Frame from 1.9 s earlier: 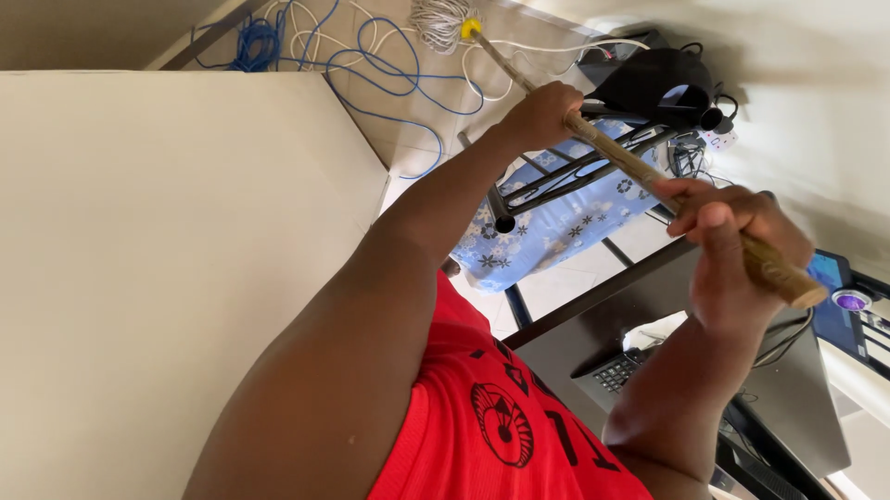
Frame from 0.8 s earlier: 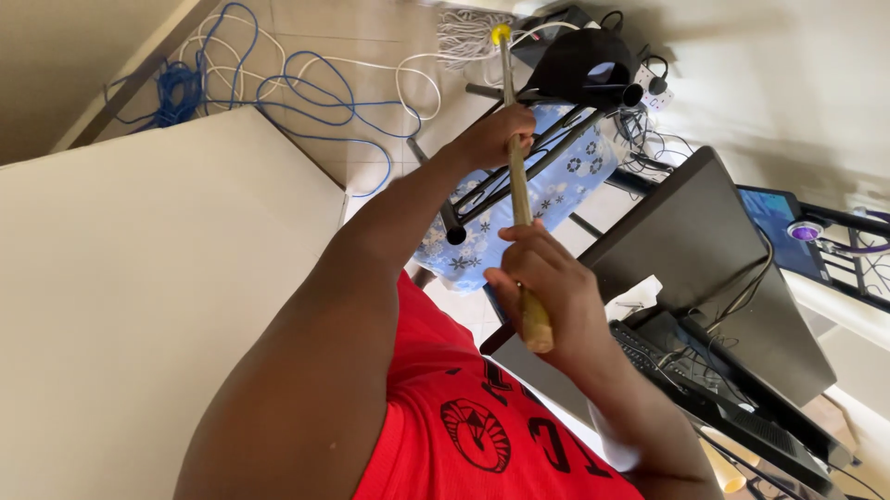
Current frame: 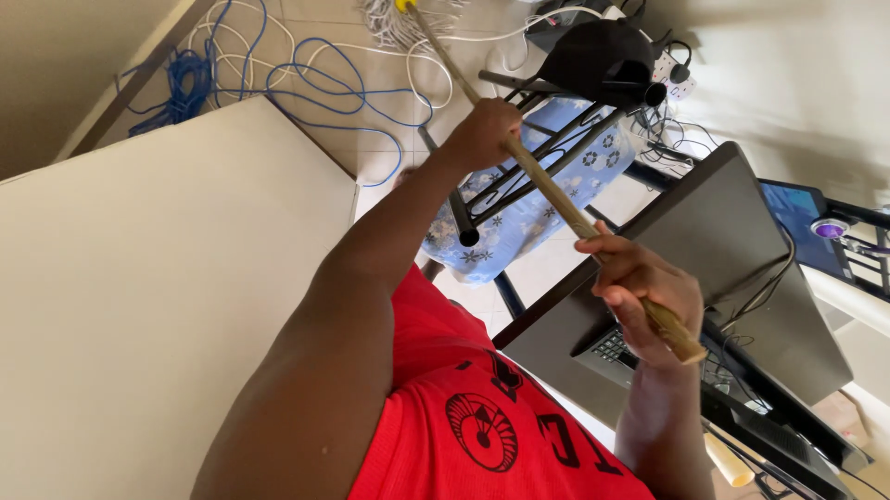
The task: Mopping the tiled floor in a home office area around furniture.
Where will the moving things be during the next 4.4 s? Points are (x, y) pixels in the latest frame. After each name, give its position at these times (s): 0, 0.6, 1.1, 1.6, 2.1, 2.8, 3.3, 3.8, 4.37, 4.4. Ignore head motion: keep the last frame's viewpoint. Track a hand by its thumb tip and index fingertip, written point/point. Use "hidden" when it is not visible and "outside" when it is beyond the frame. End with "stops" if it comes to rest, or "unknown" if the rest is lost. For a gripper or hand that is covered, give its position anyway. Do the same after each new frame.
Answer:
string mop with wooden handle: (517, 150) (542, 149) (532, 132) (473, 127) (544, 130) (532, 152) (500, 176) (435, 153) (480, 158) (486, 160)
left hand: (521, 148)/(510, 141) (545, 132)/(536, 129) (527, 128)/(515, 122) (476, 113)/(463, 114) (558, 126)/(548, 120) (546, 153)/(538, 145) (508, 172)/(499, 166) (437, 148)/(429, 143) (481, 155)/(471, 151) (487, 155)/(478, 150)
right hand: (611, 291)/(611, 301) (581, 278)/(595, 296) (663, 239)/(652, 256) (576, 245)/(582, 260) (556, 242)/(569, 272) (591, 241)/(586, 259) (622, 266)/(612, 288) (560, 231)/(561, 245) (600, 278)/(589, 288) (605, 282)/(594, 291)

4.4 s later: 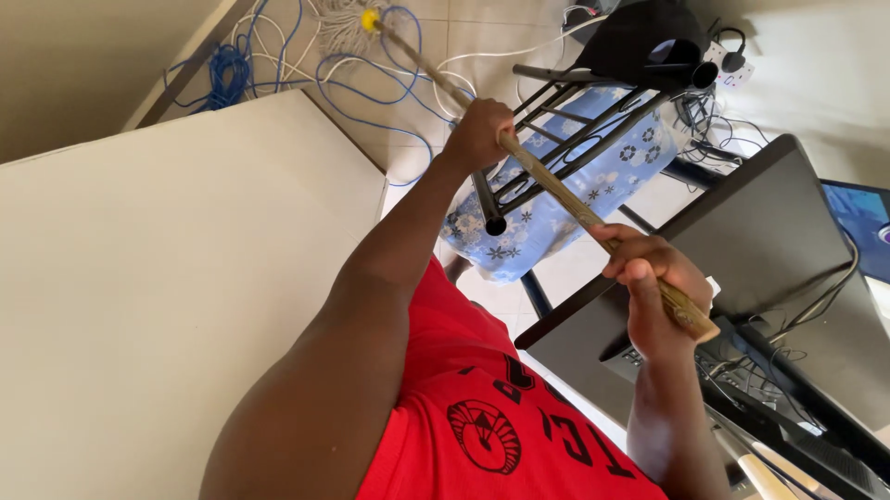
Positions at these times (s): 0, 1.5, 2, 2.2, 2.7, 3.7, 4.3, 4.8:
string mop with wooden handle: (512, 144) (449, 132) (423, 138) (418, 142) (449, 169) (517, 452) outside (516, 471)
left hand: (515, 144)/(506, 139) (449, 124)/(439, 120) (422, 114)/(406, 117) (410, 118)/(394, 122) (441, 138)/(427, 143) (506, 318)/(493, 334) (559, 470)/(540, 470) (526, 410)/(510, 400)
right hand: (634, 268)/(621, 279) (538, 238)/(530, 251) (492, 242)/(512, 248) (496, 234)/(510, 239) (513, 300)/(527, 305) outside outside outside

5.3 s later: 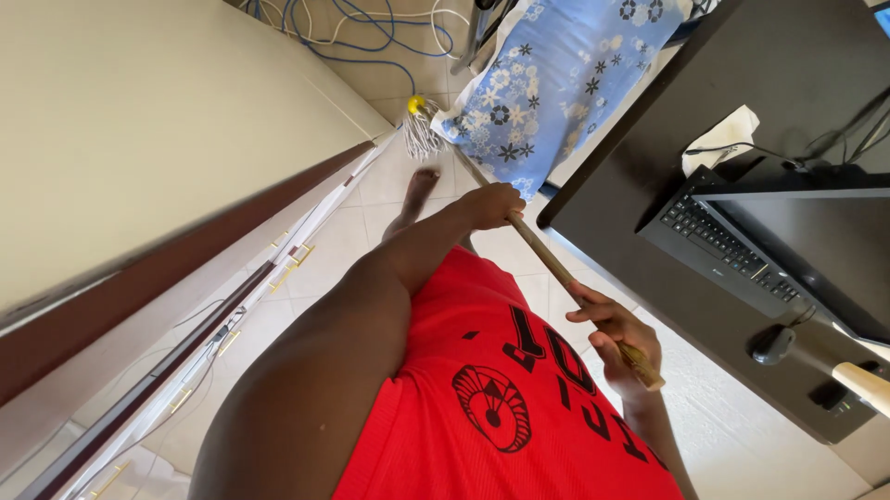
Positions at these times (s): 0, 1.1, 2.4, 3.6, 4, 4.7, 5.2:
string mop with wooden handle: (517, 222) (474, 143) (462, 156) (455, 122) (450, 146) (478, 172) (521, 215)
left hand: (520, 220)/(510, 215) (479, 151)/(480, 144) (467, 153)/(464, 146) (455, 124)/(436, 87) (458, 155)/(439, 123) (477, 165)/(469, 154) (522, 193)/(513, 183)
right hand: (593, 340)/(593, 345) (520, 274)/(524, 276) (538, 243)/(545, 254) (506, 220)/(508, 222) (509, 263)/(512, 268) (557, 301)/(563, 305) (655, 407)/(651, 401)

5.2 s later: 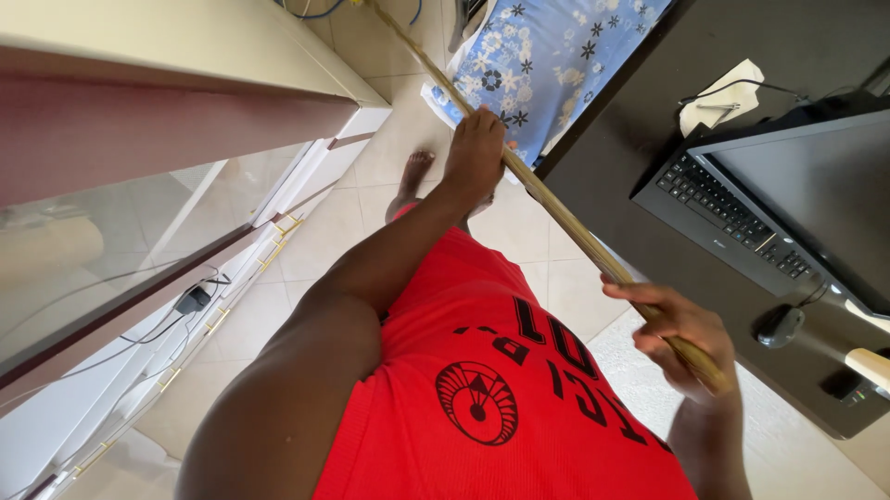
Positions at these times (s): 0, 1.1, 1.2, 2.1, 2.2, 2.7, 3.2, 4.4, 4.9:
string mop with wooden handle: (503, 153) (449, 211) (455, 228) (558, 455) (559, 458) (517, 412) (471, 411) outside (366, 469)
left hand: (511, 143)/(501, 133) (458, 233)/(458, 213) (465, 249)/(463, 229) (550, 434)/(542, 420) (552, 434)/(549, 423) (514, 382)/(515, 376) (482, 390)/(476, 370) (441, 456)/(440, 448) (369, 439)/(377, 410)
right hand: (641, 345)/(638, 343) (483, 356)/(482, 357) (484, 379)/(484, 383) outside outside outside outside outside outside

